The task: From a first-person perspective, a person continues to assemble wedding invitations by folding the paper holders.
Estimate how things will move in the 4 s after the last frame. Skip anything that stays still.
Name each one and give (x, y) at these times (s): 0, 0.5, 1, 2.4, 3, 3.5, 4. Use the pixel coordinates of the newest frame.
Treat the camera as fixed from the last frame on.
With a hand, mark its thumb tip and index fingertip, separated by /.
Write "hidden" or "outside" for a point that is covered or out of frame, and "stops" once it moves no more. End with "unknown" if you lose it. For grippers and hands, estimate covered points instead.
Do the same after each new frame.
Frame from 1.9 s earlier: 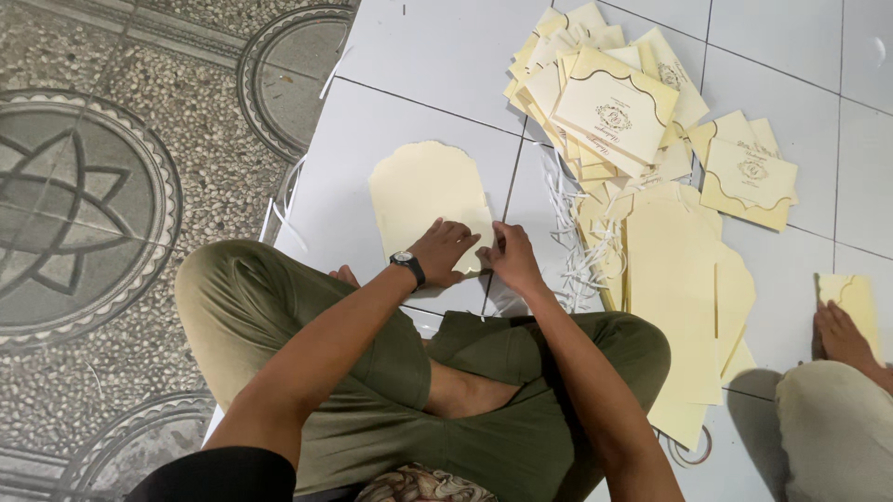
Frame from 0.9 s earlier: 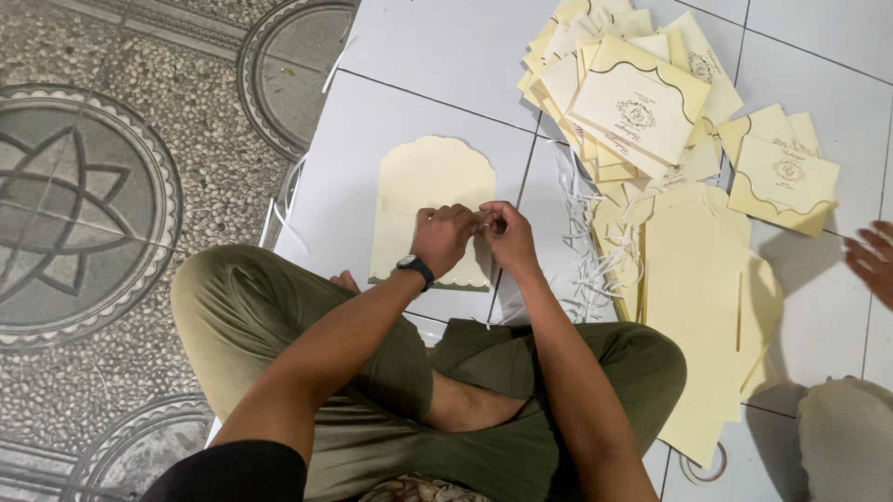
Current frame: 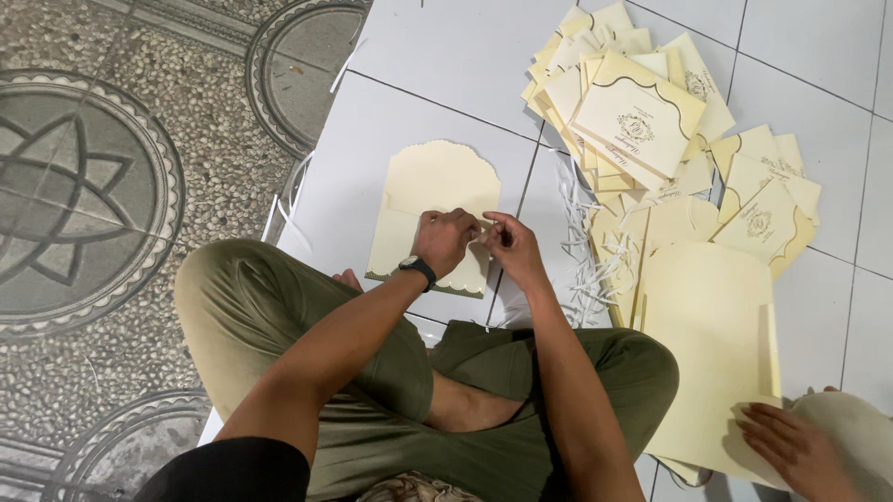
thin white tape backing strip: hidden hidden hidden (490, 252) (524, 290) (504, 301) (497, 301)
left hand: (471, 233)/(474, 232) (474, 233)/(475, 231) (476, 234)/(476, 232) (476, 235)/(476, 232) (472, 235)/(472, 233) (475, 252)/(475, 232) (469, 274)/(474, 231)
right hand: (479, 241)/(481, 219) (484, 240)/(482, 236) (480, 240)/(481, 236) (499, 243)/(501, 246) (563, 278)/(559, 264) (527, 290)/(515, 281) (512, 290)/(498, 279)

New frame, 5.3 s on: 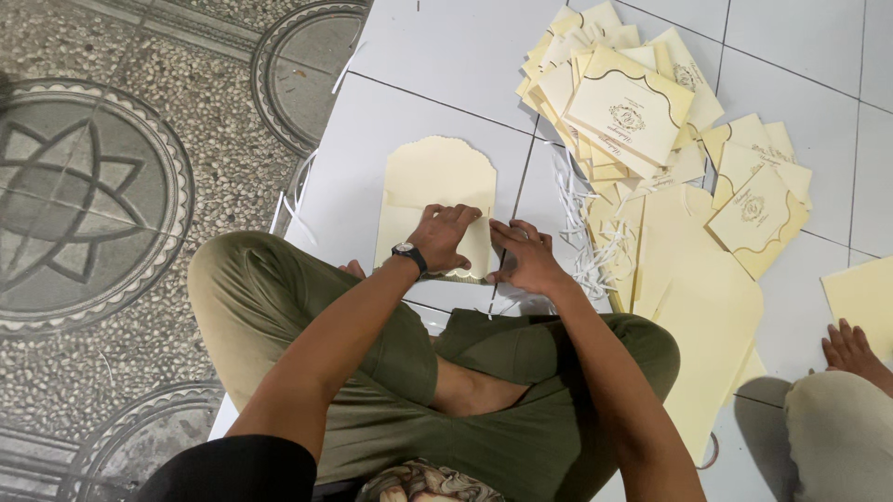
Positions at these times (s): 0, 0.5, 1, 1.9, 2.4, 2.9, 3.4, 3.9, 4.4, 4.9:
cream invitation envelope with gold trim: (437, 208) (437, 207) (435, 210) (440, 212) (441, 210) (449, 223) (464, 232) (466, 230) (449, 247) (446, 240)
left hand: (467, 268)/(477, 216) (465, 266)/(484, 216) (466, 269)/(476, 227) (471, 259)/(466, 220) (469, 257)/(466, 219) (407, 214)/(397, 169) (419, 209)/(426, 183) (423, 217)/(434, 195) (407, 194)/(426, 188) (415, 199)/(424, 175)
right hand: (483, 280)/(489, 232) (474, 283)/(485, 230) (479, 256)/(491, 226) (483, 232)/(492, 227) (490, 222)/(501, 207) (502, 235)/(513, 202) (507, 227)/(514, 210) (508, 222)/(515, 210) (513, 235)/(502, 216) (500, 229)/(504, 206)

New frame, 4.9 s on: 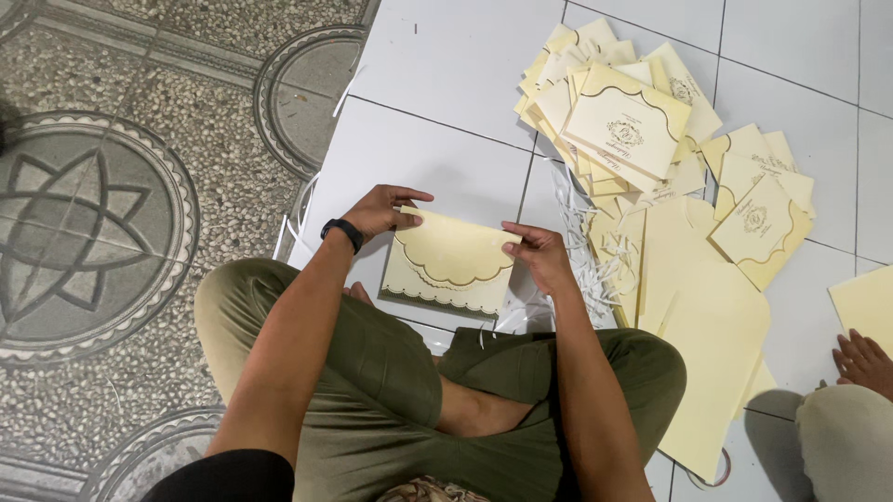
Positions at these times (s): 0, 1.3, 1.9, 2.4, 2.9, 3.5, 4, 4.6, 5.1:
cream invitation envelope with gold trim: (449, 262) (450, 221) (453, 226) (451, 242) (515, 191) (632, 165) stops
cream scalloped paper holder sheet: (705, 351) (705, 351) (705, 351) (705, 351) (705, 351) (705, 351) (703, 335) (747, 369) (639, 165)
left hand: (418, 222)/(426, 198) (428, 272)/(432, 194) (409, 273)/(414, 191) (417, 221)/(408, 205) (450, 198)/(454, 207) (448, 259)/(436, 191) (446, 259)/(435, 190) (442, 259)/(434, 189) (458, 178)/(467, 157)
right hand: (503, 250)/(507, 226) (415, 236)/(436, 194) (498, 272)/(501, 217) (499, 263)/(532, 215) (543, 231)/(548, 221) (620, 234)/(628, 234) (687, 382)/(741, 408) (804, 402)/(825, 396) (647, 229)/(672, 203)

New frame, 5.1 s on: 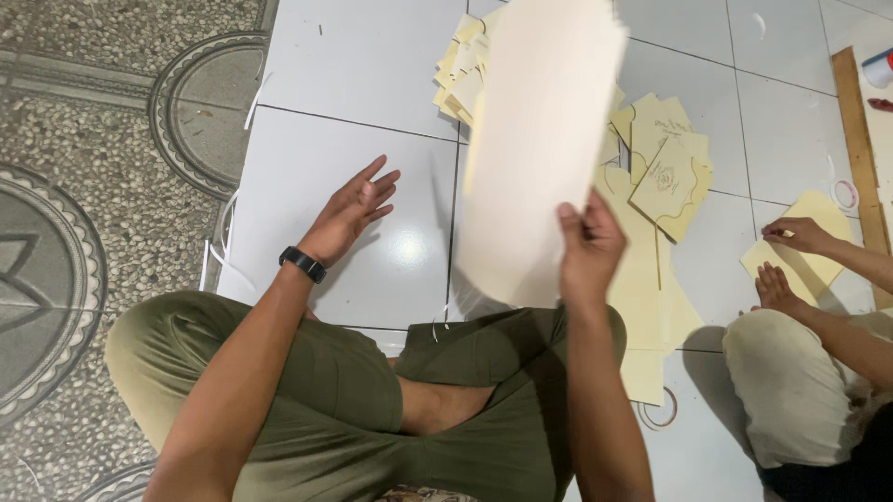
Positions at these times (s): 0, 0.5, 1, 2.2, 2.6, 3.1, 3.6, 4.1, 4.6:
cream invitation envelope with gold trim: (539, 146) (539, 146) (547, 119) (531, 107) stops
cream scalloped paper holder sheet: (537, 146) (407, 173) (391, 184) (380, 221) (380, 217) (393, 207) (399, 195) stops
left hand: (373, 181)/(383, 158) (371, 187)/(368, 168) (370, 189)/(368, 176) (341, 191)/(339, 195) (313, 201)/(298, 186) (342, 253)/(349, 226) (355, 238)/(359, 238) (349, 233)/(352, 233) (356, 225)/(345, 228)
right hand: (561, 205)/(579, 178) (564, 174)/(593, 175) (597, 127)/(608, 125) (450, 250)/(442, 210) (445, 244)/(437, 229) (458, 248)/(446, 240) (461, 239)/(452, 228) (456, 237)/(457, 231) (452, 242)/(457, 234)

